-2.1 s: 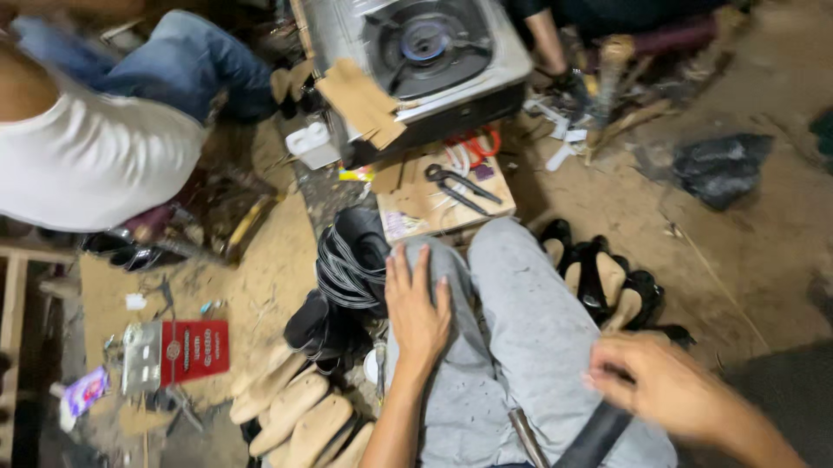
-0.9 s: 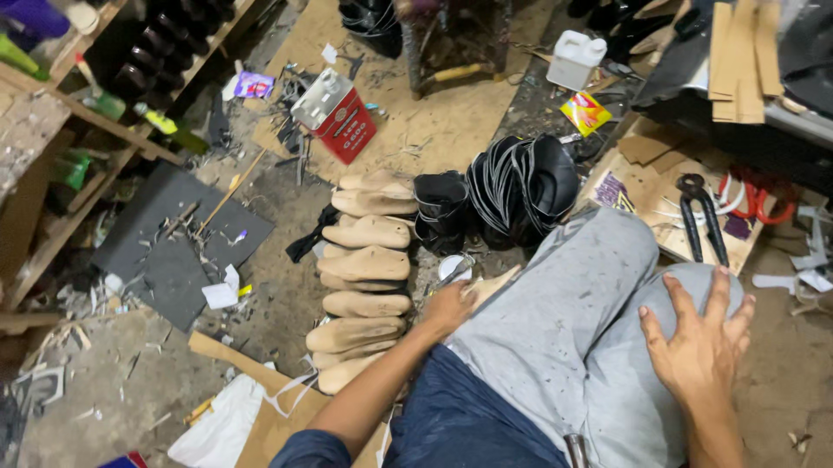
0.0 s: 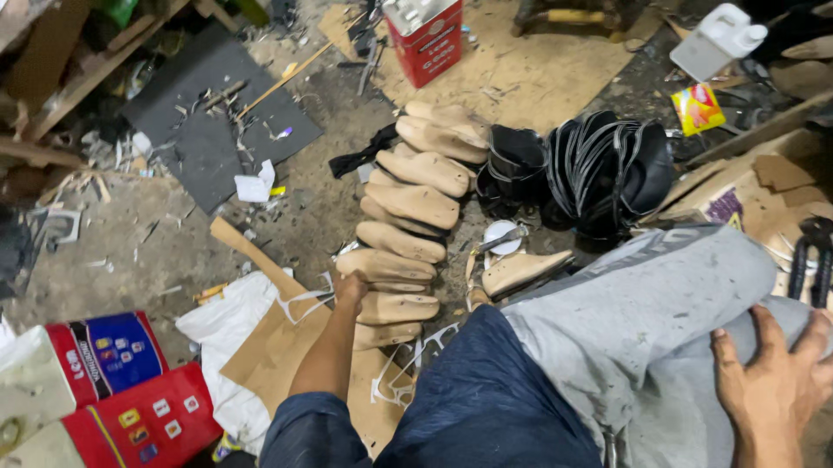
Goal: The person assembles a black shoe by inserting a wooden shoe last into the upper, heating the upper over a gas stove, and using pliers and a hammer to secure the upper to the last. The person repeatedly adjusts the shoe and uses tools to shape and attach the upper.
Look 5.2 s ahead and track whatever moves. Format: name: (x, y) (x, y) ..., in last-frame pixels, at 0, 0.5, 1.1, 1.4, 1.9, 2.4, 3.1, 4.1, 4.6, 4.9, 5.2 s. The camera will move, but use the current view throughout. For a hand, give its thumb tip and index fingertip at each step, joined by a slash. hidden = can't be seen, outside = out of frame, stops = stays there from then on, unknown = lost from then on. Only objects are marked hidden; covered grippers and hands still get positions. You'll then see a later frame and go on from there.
wooden shoe last: (385, 266) (384, 271) (582, 250) (801, 350) (749, 335) (762, 332) (806, 355) (763, 350) stops
glossy black shoe upper: (640, 169) (640, 169) (640, 169) (640, 169) (640, 169) (640, 169) (640, 169) (640, 169) (631, 174) (619, 168) (620, 170)
left hand: (364, 263)/(350, 255) (347, 244)/(340, 257) (626, 203)/(631, 186) outside outside outside (816, 342)/outside (652, 200)/(656, 191) (647, 230)/(629, 217) (631, 211)/(610, 216) (625, 217)/(609, 216)

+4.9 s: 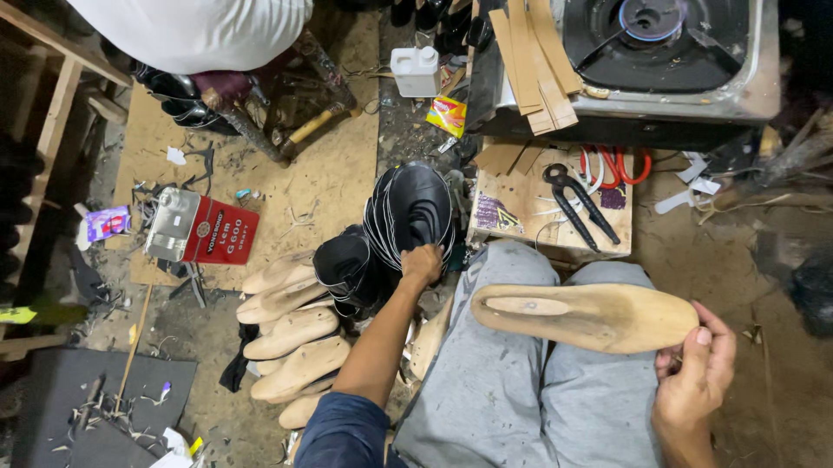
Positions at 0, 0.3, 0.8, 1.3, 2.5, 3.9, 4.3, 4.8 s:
wooden shoe last: (584, 317) (583, 316) (584, 316) (583, 316) (557, 346) (580, 313) (595, 321) (607, 335)
glossy black shoe upper: (420, 208) (422, 208) (422, 210) (417, 207) (565, 324) outside outside (632, 10)
left hand: (445, 243)/(438, 254) (445, 250)/(438, 255) (445, 253)/(439, 256) (424, 227)/(423, 227) (414, 300)/(444, 275) outside outside (616, 28)/(601, 6)
right hand: (703, 329)/(696, 306) (700, 329)/(692, 309) (700, 328)/(689, 308) (700, 331)/(688, 310) (727, 368)/(703, 322) (636, 362)/(629, 337) stops

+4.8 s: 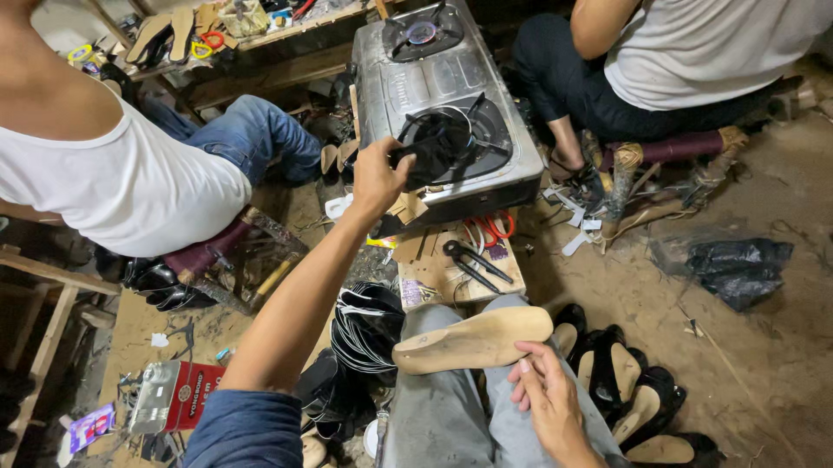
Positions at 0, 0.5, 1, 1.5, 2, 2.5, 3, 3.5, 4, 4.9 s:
wooden shoe last: (474, 339) (473, 340) (473, 340) (472, 341) (470, 341) (451, 346) stops
glossy black shoe upper: (433, 143) (430, 133) (434, 133) (427, 122) (439, 142) (527, 335) (495, 347) (475, 328) (491, 359) (509, 378)
left hand: (411, 157)/(399, 149) (398, 138)/(398, 150) (381, 145)/(406, 149) (410, 153)/(394, 150) (414, 163)/(401, 154) (413, 330)/(418, 309) (385, 372)/(385, 344) (360, 367)/(358, 339) (396, 398)/(393, 371) (410, 425)/(404, 389)
right hand: (524, 365)/(517, 346) (523, 366)/(516, 348) (519, 367)/(512, 354) (517, 369)/(511, 357) (516, 369)/(509, 358) (630, 299)/(603, 282) (598, 309)/(570, 300) (571, 294)/(548, 292) (572, 337)/(575, 338) (611, 353)/(602, 354)

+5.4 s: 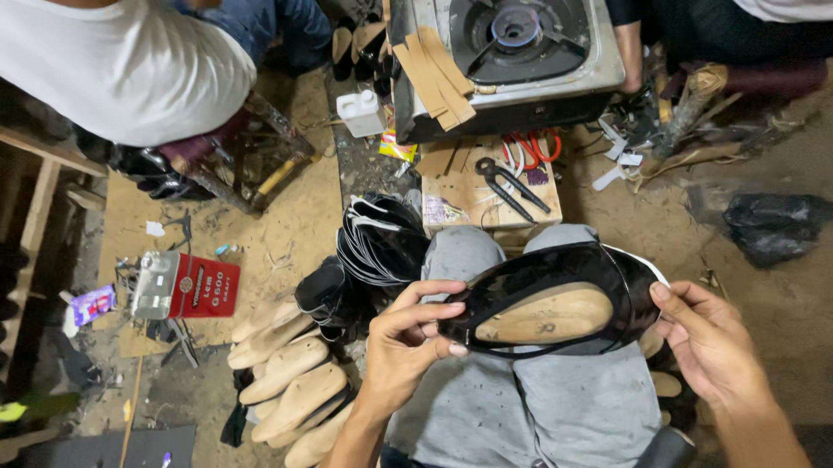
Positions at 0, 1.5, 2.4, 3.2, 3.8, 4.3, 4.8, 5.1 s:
wooden shoe last: (543, 317) (518, 307) (480, 262) (419, 215) (522, 317) outside (571, 424) (532, 305)
glossy black shoe upper: (557, 303) (531, 312) (499, 268) (434, 241) (514, 259) (561, 324) (540, 292) (524, 252)
black metal pincer pliers: (509, 186) (509, 186) hidden (510, 158) (659, 288) (647, 374) (600, 316) (554, 277)
left hand: (462, 348)/(460, 308) (428, 351)/(421, 307) (499, 292)/(510, 241) (431, 222)/(415, 178) (518, 255)/(514, 203) (560, 338)/(583, 302) (551, 299)/(557, 255) (530, 261)/(540, 218)
right hand: (663, 290)/(659, 294) (639, 294)/(629, 289) (597, 235)/(565, 261) (518, 176)/(522, 158) (642, 314)/(633, 298) (648, 412)/(625, 379) (580, 353)/(603, 344) (544, 305)/(557, 304)

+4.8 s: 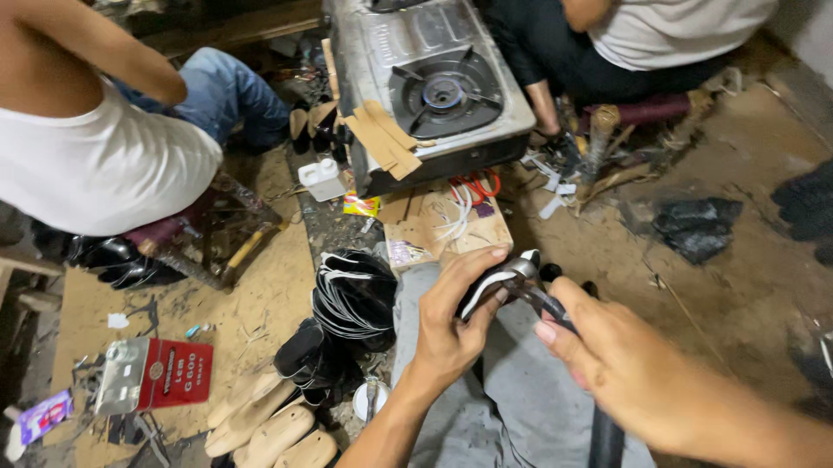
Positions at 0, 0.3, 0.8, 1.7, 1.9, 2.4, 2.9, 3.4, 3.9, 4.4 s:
wooden shoe last: (487, 294) (469, 271) (476, 268) (469, 282) (466, 293) (480, 328) (489, 354) (490, 357) (481, 350) (532, 299)
glossy black shoe upper: (495, 289) (478, 262) (484, 259) (478, 268) (475, 276) (483, 319) (491, 350) (492, 353) (483, 347) (508, 280)
black metal pincer pliers: (547, 302) (505, 275) (518, 274) (498, 289) (493, 300) (565, 332) (546, 286) (574, 303) hidden hidden
left hand: (505, 294)/(500, 253) (483, 267)/(483, 228) (485, 265)/(487, 229) (476, 279)/(477, 225) (472, 264)/(483, 239) (476, 271)/(462, 235) (496, 313)/(489, 280) (495, 316)/(485, 277) (477, 314)/(464, 279) (478, 291)/(472, 254)
right hand: (536, 332)/(554, 324) (502, 304)/(514, 303) (514, 309)/(524, 293) (495, 311)/(511, 302) (490, 324)/(504, 312) (542, 348)/(539, 338) (537, 306)/(529, 308) (537, 315)/(534, 303) (557, 383)/(546, 366) (571, 391)/(581, 331)

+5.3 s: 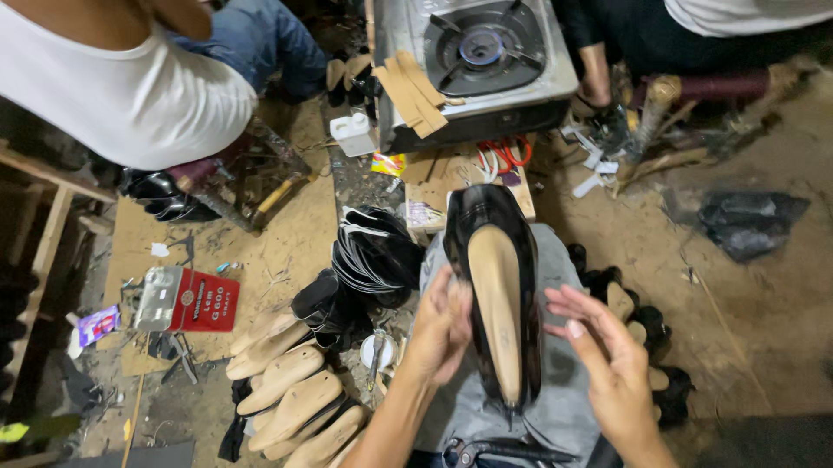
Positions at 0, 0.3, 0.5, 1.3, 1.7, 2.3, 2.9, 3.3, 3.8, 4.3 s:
wooden shoe last: (496, 299) (523, 435) (521, 440) (508, 294) (512, 262) (485, 259) (495, 258) (494, 258) (490, 252) (457, 205)
glossy black shoe upper: (493, 286) (519, 393) (520, 401) (513, 299) (512, 262) (498, 274) (498, 258) (494, 258) (489, 257) (457, 200)
black metal pincer pliers: (501, 454) (501, 454) (501, 454) (501, 454) (496, 438) (573, 306) (544, 232) (531, 248) (462, 194) (539, 271)
left hand: (468, 294)/(465, 258) (487, 419)/(485, 362) (473, 377)/(473, 375) (499, 332)/(490, 277) (540, 257)/(521, 215) (517, 287)/(534, 248) (505, 261)/(520, 224) (534, 242)/(531, 226) (515, 262)/(521, 221) (458, 215)/(419, 177)
right hand: (572, 325)/(562, 291) (570, 363)/(567, 351) (573, 370)/(580, 365) (534, 358)/(529, 340) (483, 449)/(493, 433) (568, 338)/(551, 309) (543, 297)/(556, 291) (548, 304)/(558, 292) (559, 272)/(560, 267) (554, 289)/(545, 300)

